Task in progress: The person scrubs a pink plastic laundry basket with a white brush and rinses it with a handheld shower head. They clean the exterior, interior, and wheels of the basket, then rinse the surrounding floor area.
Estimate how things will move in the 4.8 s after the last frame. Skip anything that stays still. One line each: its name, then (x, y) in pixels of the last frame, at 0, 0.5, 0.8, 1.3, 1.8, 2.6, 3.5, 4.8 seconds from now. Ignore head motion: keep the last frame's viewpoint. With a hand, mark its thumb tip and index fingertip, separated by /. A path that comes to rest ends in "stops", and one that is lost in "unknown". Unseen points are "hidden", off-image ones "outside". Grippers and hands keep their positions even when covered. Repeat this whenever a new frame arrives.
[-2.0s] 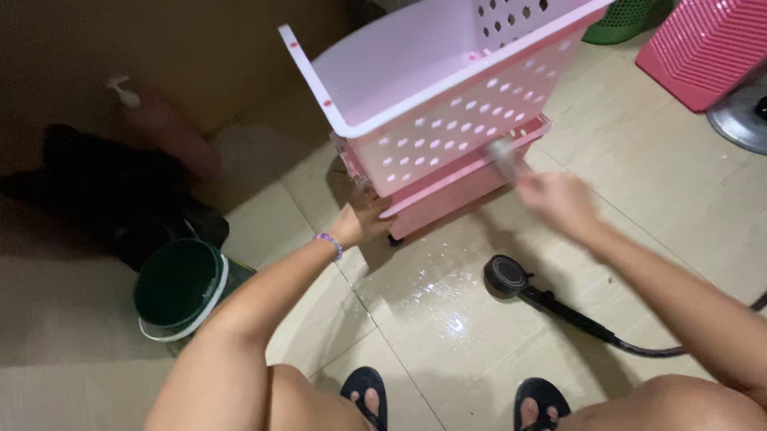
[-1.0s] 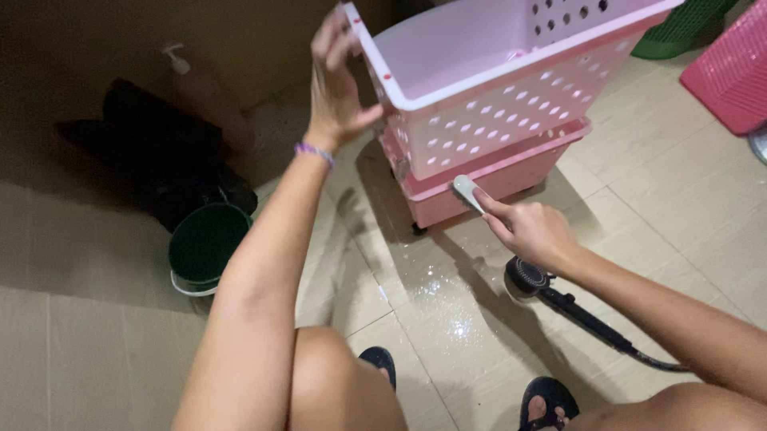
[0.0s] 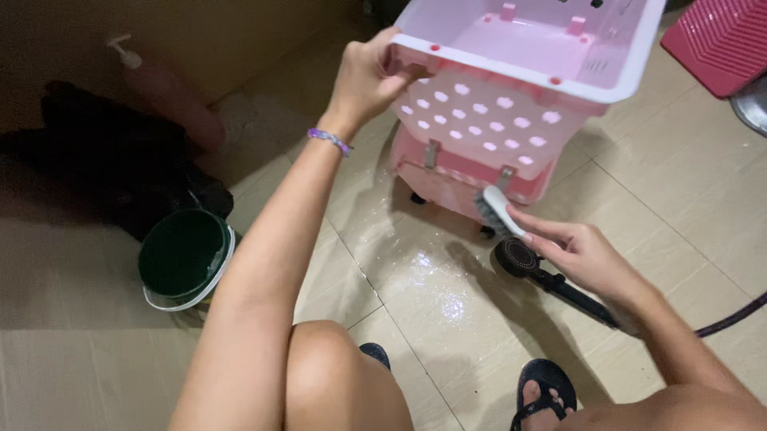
pink two-tier plastic laundry basket: (503, 96) (551, 89) (546, 89) (559, 88) (552, 80) (575, 82) (575, 70) (571, 67)
white scrub brush: (518, 227) (589, 181) (600, 187) (599, 215) (550, 244) (628, 199) (630, 171) hidden
left hand: (428, 66)/(406, 55) (491, 113)/(461, 122) (498, 112)/(485, 123) (543, 123)/(537, 125) (570, 135)/(557, 131) (507, 110)/(484, 89) (512, 107)/(500, 108) (508, 110)/(499, 112)
right hand: (520, 237)/(506, 212) (572, 205)/(576, 182) (565, 209)/(572, 184) (538, 236)/(529, 208) (514, 255)/(525, 248) (616, 209)/(613, 208) (578, 191)/(590, 167) (496, 149)/(496, 153)

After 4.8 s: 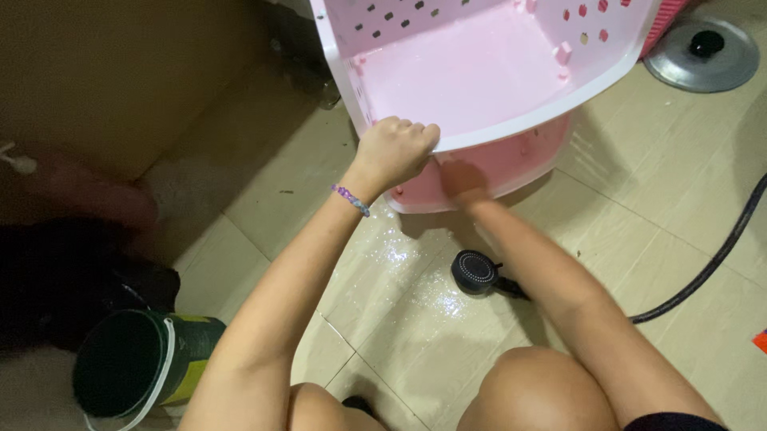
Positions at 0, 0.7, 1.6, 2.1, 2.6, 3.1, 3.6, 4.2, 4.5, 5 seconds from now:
pink two-tier plastic laundry basket: (470, 90) (471, 94) (478, 87) (477, 67) (462, 80) (464, 130) stops
white scrub brush: hidden hidden (493, 199) (662, 279) (589, 207) stops
black handheld shower head: (499, 284) (499, 284) (499, 284) (499, 284) (506, 308) (498, 209) (488, 228) (536, 277) (583, 270) (561, 282)
left hand: (425, 141)/(416, 145) (427, 147)/(416, 148) (425, 153)/(417, 156) (490, 144)/(477, 131) (420, 143)/(428, 141) (428, 113)/(448, 121) (459, 133)/(442, 163) (495, 159)/(510, 173) (490, 161)/(500, 159) (432, 159)/(432, 163)
right hand: (432, 172)/(435, 173) (478, 145)/(481, 143) (482, 185)/(479, 180) (632, 268)/(647, 255) (498, 307)/(498, 287) (485, 217)/(489, 194) (486, 235)/(516, 221) (526, 277)/(545, 266) (561, 274)/(584, 273) (550, 291)/(567, 281)

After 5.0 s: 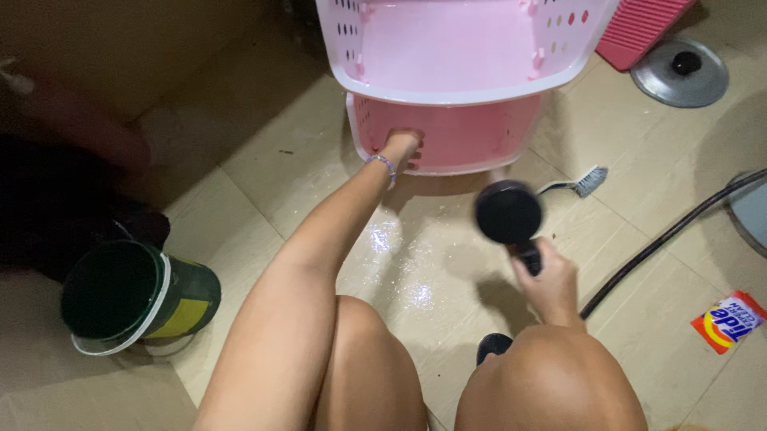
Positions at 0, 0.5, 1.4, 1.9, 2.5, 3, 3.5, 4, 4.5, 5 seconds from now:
pink two-tier plastic laundry basket: (453, 66) (453, 66) (428, 69) (439, 66) stops
black handheld shower head: (518, 235) (449, 259) (436, 202) (444, 194) (436, 205) (448, 194) (456, 205) (515, 232) (570, 240) (594, 233)
left hand: (423, 132)/(423, 136) (422, 158)/(426, 163) (354, 135)/(353, 129) (354, 129)/(348, 116) (356, 123)/(350, 113) (352, 119)/(354, 113) (380, 124)/(362, 105) (443, 179)/(430, 168) (510, 160)/(505, 150) (509, 164)/(501, 131)
right hand: (510, 254)/(525, 247) (457, 272)/(457, 247) (451, 214)/(456, 194) (454, 209)/(459, 193) (445, 220)/(451, 207) (453, 213)/(459, 203) (464, 224)/(470, 216) (509, 256)/(514, 255) (550, 264)/(556, 270) (564, 254)/(572, 261)

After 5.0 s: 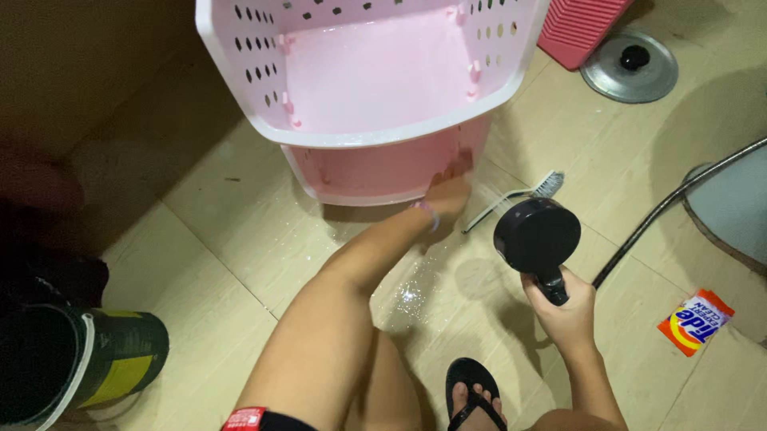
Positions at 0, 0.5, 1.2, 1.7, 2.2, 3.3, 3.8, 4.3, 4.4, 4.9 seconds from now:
pink two-tier plastic laundry basket: (379, 86) (379, 86) (379, 86) (396, 87) (376, 69) (383, 64) (386, 61) (392, 68) (396, 74) (423, 79)
black handheld shower head: (544, 263) (585, 235) (454, 244) (468, 240) (477, 240) (574, 195) (588, 163) (473, 193) (468, 194) (565, 195)
left hand: (467, 181)/(457, 147) (466, 196)/(467, 157) (391, 149)/(396, 152) (321, 162)/(315, 156) (331, 133)/(316, 118) (328, 137)/(318, 130) (330, 140)/(319, 134) (328, 139)/(324, 140) (331, 139)/(323, 144) (342, 154)/(347, 152)
right hand: (526, 274)/(534, 280) (551, 247)/(558, 265) (444, 263)/(455, 265) (452, 258)/(467, 268) (454, 257)/(470, 271) (529, 217)/(537, 232) (545, 198)/(555, 217) (453, 238)/(462, 244) (448, 238)/(459, 244) (528, 234)/(538, 243)

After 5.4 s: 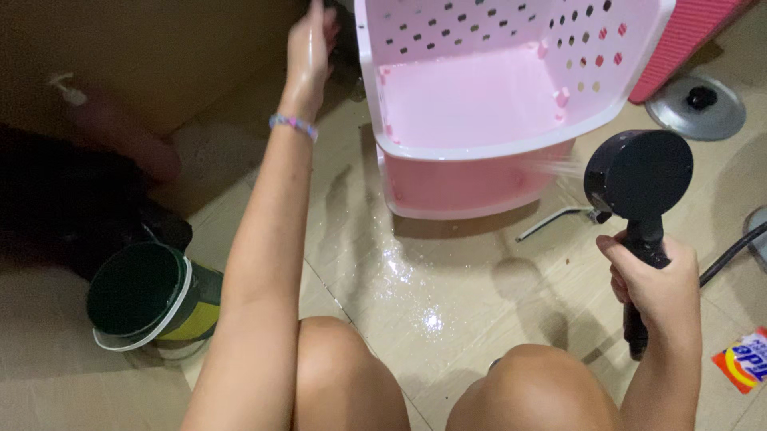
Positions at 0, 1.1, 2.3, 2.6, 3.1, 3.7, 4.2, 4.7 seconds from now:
pink two-tier plastic laundry basket: (479, 102) (485, 102) (545, 70) (549, 75) (546, 83) (532, 95) (551, 92) (544, 101)
black handheld shower head: (642, 210) (555, 99) outside outside outside (612, 70) (526, 115) (516, 153)
left hand: (320, 13)/(331, 19) (393, 61)/(394, 55) (443, 83)/(435, 63) (450, 94)/(441, 77) (445, 100)/(437, 80) (454, 67)/(447, 75) (450, 79)/(432, 99) (446, 82)/(440, 84)
right hand: (602, 240)/(611, 250) (545, 143)/(559, 148) (728, 131)/(736, 160) (728, 121)/(734, 153) (727, 105)/(731, 130) (560, 121)/(576, 137) (509, 160)/(517, 153) (513, 194)/(518, 192)

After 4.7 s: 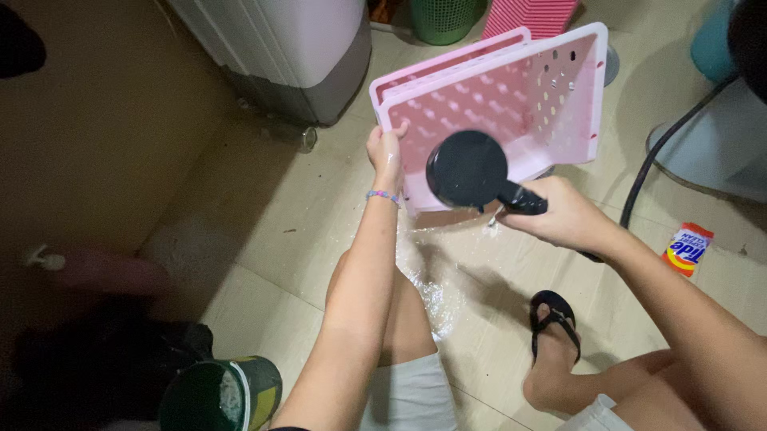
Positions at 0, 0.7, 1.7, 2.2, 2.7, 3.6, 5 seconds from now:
black handheld shower head: (494, 186) (526, 144) (679, 111) (625, 132) (523, 181) (479, 203) (695, 118)
left hand: (403, 125)/(399, 127) (402, 127)/(398, 128) (399, 127)/(396, 137) (399, 133)/(396, 130) (402, 158)/(395, 144) (399, 147)/(393, 135) (404, 156)/(400, 141)
right hand: (504, 217)/(505, 212) (512, 179)/(524, 186) (657, 154)/(671, 169) (619, 177)/(641, 190) (535, 217)/(534, 205) (487, 231)/(485, 221) (666, 162)/(681, 175)

